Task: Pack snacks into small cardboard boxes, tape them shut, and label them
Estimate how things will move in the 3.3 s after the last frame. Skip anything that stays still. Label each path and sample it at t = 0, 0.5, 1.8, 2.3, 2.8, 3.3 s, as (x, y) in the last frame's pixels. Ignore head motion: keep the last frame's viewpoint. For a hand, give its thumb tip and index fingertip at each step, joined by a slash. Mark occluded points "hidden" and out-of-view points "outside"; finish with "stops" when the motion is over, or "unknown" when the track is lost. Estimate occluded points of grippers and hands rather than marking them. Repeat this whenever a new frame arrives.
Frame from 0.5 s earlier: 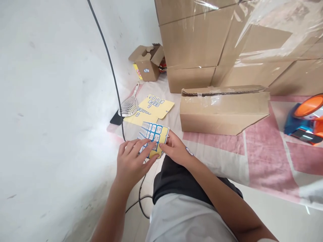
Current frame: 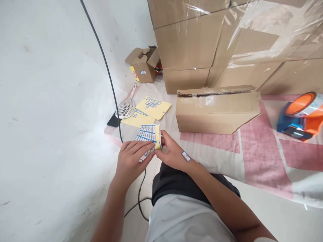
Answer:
long brown cardboard box: (217, 111) (217, 111) (225, 113) (221, 99) (218, 101) outside
sheet of blue-bordered labels: (149, 138) (148, 139) (143, 119) stops
small blue-bordered label: (186, 156) (186, 158) (317, 161) (275, 132) (259, 119) hidden
small blue-bordered label: hidden hidden (260, 128) (237, 114) (229, 117) hidden
left hand: (151, 151)/(155, 146) (146, 146)/(147, 147) (205, 107)/(207, 99) (200, 95)/(203, 95) (201, 94)/(201, 96) unknown
right hand: (156, 152)/(151, 132) (157, 148)/(154, 130) (268, 130)/(258, 132) (244, 114)/(236, 117) (225, 123)/(225, 102) outside

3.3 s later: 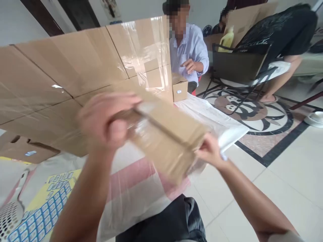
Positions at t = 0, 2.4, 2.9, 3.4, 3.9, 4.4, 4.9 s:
long brown cardboard box: hidden (77, 185) (83, 180) (88, 175) (86, 175) (90, 167) (86, 173)
yellow snack box: (12, 159) (12, 159) (27, 139) outside (49, 177) (61, 167) (61, 167)
small blue-bordered label: (224, 157) (123, 156) (127, 154) (131, 153) (135, 156) (136, 152) (131, 143)
right hand: (185, 156)/(184, 141) (102, 186)/(90, 151) unknown

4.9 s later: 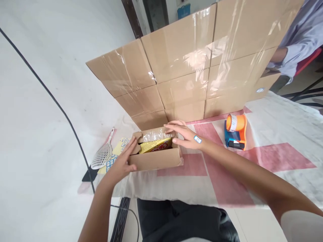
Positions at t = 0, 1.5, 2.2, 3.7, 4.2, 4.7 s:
long brown cardboard box: (155, 149) (155, 145) (149, 144) (163, 145) (160, 148) (160, 148)
small blue-bordered label: (197, 139) hidden (185, 149) (166, 136) stops
left hand: (134, 163)/(134, 139) (136, 145)/(129, 135) (184, 151)/(183, 146) (167, 143)/(168, 138) (169, 140)/(168, 135) (169, 138)/(168, 137)
right hand: (172, 140)/(164, 124) (166, 121)/(160, 129) (160, 140)/(160, 140) (179, 135)/(175, 131) (176, 131)/(174, 134) (175, 130)/(173, 133)

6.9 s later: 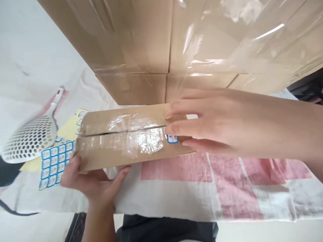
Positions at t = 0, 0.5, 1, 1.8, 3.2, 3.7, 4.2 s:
long brown cardboard box: (135, 136) (124, 138) (127, 138) (124, 136) (136, 144) (142, 142) (144, 143)
small blue-bordered label: (172, 138) (165, 136) (164, 138) hidden hidden hidden hidden
left hand: (121, 163)/(72, 158) (126, 163)/(80, 156) (125, 162)/(87, 155) (122, 165)/(83, 161) unknown
right hand: (172, 142)/(189, 135) (167, 142)/(189, 147) (169, 132)/(186, 132) (198, 133)/(196, 134) (168, 163)/(173, 129) (174, 158)/(180, 127) (172, 163)/(186, 117)

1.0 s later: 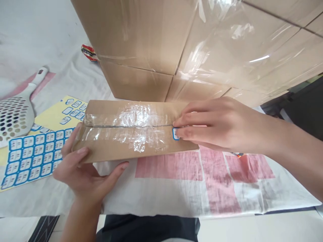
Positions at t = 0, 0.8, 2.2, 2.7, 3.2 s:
long brown cardboard box: (136, 131) (124, 131) (141, 139) (146, 138) (150, 138)
left hand: (124, 158)/(89, 146) (120, 161)/(80, 153) unknown
right hand: (185, 128)/(195, 130) (199, 133)/(196, 134) (168, 160)/(174, 128) (174, 156)/(181, 127) (172, 160)/(190, 118)

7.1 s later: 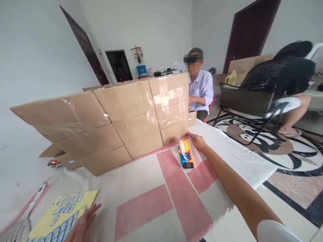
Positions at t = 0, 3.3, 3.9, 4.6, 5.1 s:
open brown cardboard box: hidden hidden (120, 155) (117, 174) (127, 174)
red and white snack packet: (55, 163) (45, 157) (76, 159) (120, 163) (126, 166)

